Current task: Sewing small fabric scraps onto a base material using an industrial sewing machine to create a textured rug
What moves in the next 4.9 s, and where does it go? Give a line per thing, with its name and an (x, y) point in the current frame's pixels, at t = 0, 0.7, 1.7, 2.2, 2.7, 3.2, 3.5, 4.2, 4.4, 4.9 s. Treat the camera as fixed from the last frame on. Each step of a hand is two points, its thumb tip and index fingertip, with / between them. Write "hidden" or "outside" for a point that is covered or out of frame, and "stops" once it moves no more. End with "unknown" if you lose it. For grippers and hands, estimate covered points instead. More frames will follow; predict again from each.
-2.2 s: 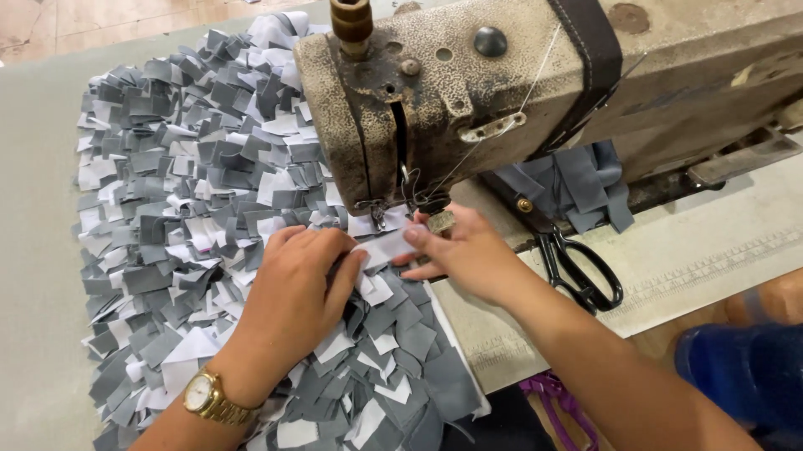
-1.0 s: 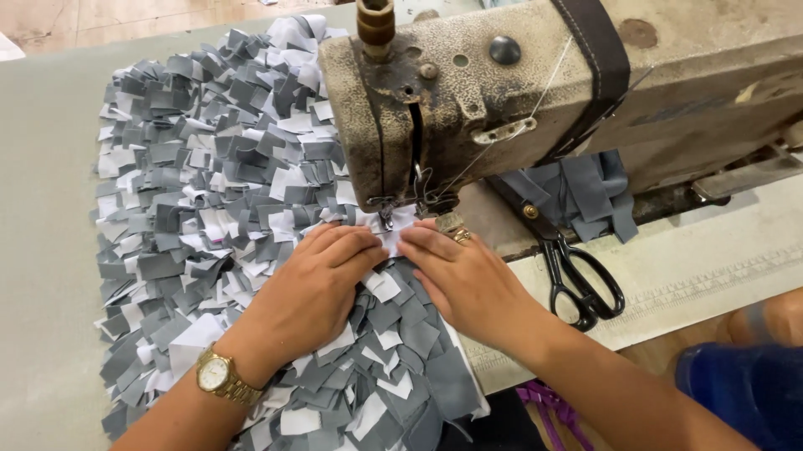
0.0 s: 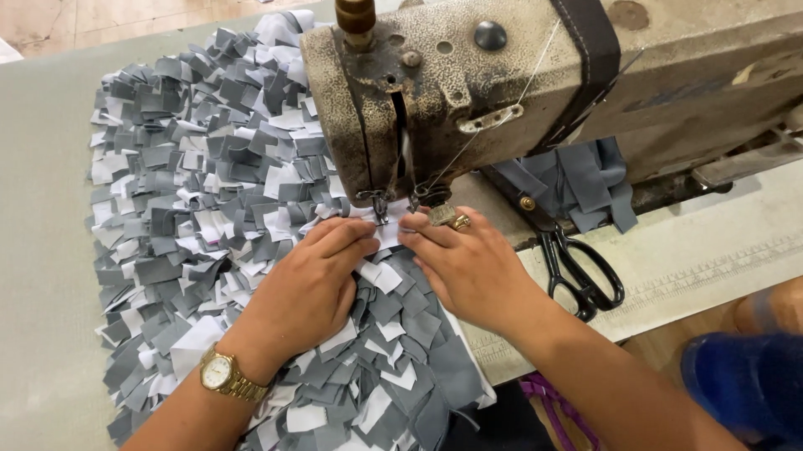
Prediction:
black tailor's scissors: (550, 234) (550, 234) (559, 361) (464, 385) (450, 362) (490, 362) (565, 289) (565, 279) stops
white fabric strip: (388, 232) (391, 237) (349, 245) (340, 249) (322, 259) (287, 272) (307, 323) (309, 319) (309, 316) (340, 337)
left hand: (348, 271)/(377, 245) (344, 272)/(378, 248) (320, 261)/(331, 235) (306, 259)/(320, 233) (304, 272)/(318, 244) (273, 270)/(294, 250) (288, 320)/(314, 285) (299, 317)/(286, 327) (308, 306)/(300, 313) (333, 321)/(354, 316)
right hand: (421, 264)/(400, 234) (430, 267)/(402, 234) (602, 434)/(584, 384) (542, 429)/(489, 384) (514, 399)/(462, 400) (516, 427)/(524, 418) (558, 345)/(579, 346) (375, 350)/(392, 272) (352, 380)/(358, 306) (371, 347)/(364, 284)

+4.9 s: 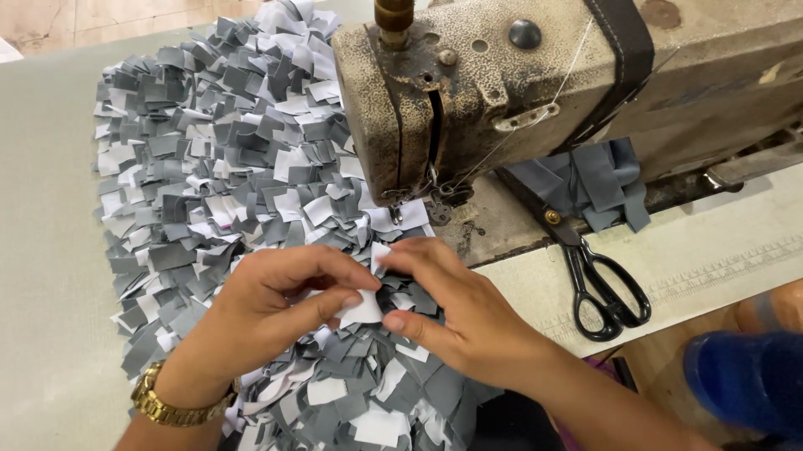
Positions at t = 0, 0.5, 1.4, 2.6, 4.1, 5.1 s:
white fabric strip: (359, 308) (389, 318) (415, 296) (433, 310) (415, 238) (403, 231)
left hand: (352, 293)/(372, 288) (385, 318)/(404, 298) (406, 272)/(394, 274) (402, 273)/(406, 250) (391, 247)/(390, 255) (405, 280)/(407, 246)
right hand: (389, 317)/(377, 261) (406, 327)/(408, 327) (432, 291)/(445, 295) (450, 309)/(455, 308) (448, 237)/(442, 232) (417, 252)/(399, 232)

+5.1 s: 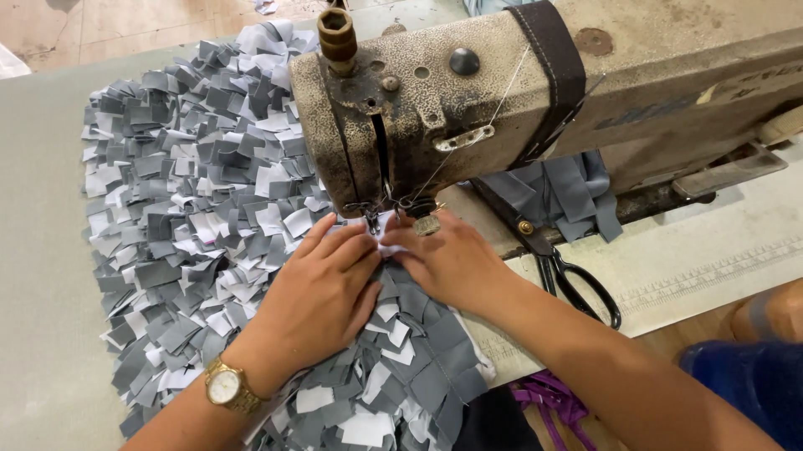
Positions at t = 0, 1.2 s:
left hand: (383, 285)/(385, 252) (364, 277)/(377, 267)
right hand: (398, 258)/(381, 240) (412, 269)/(392, 247)

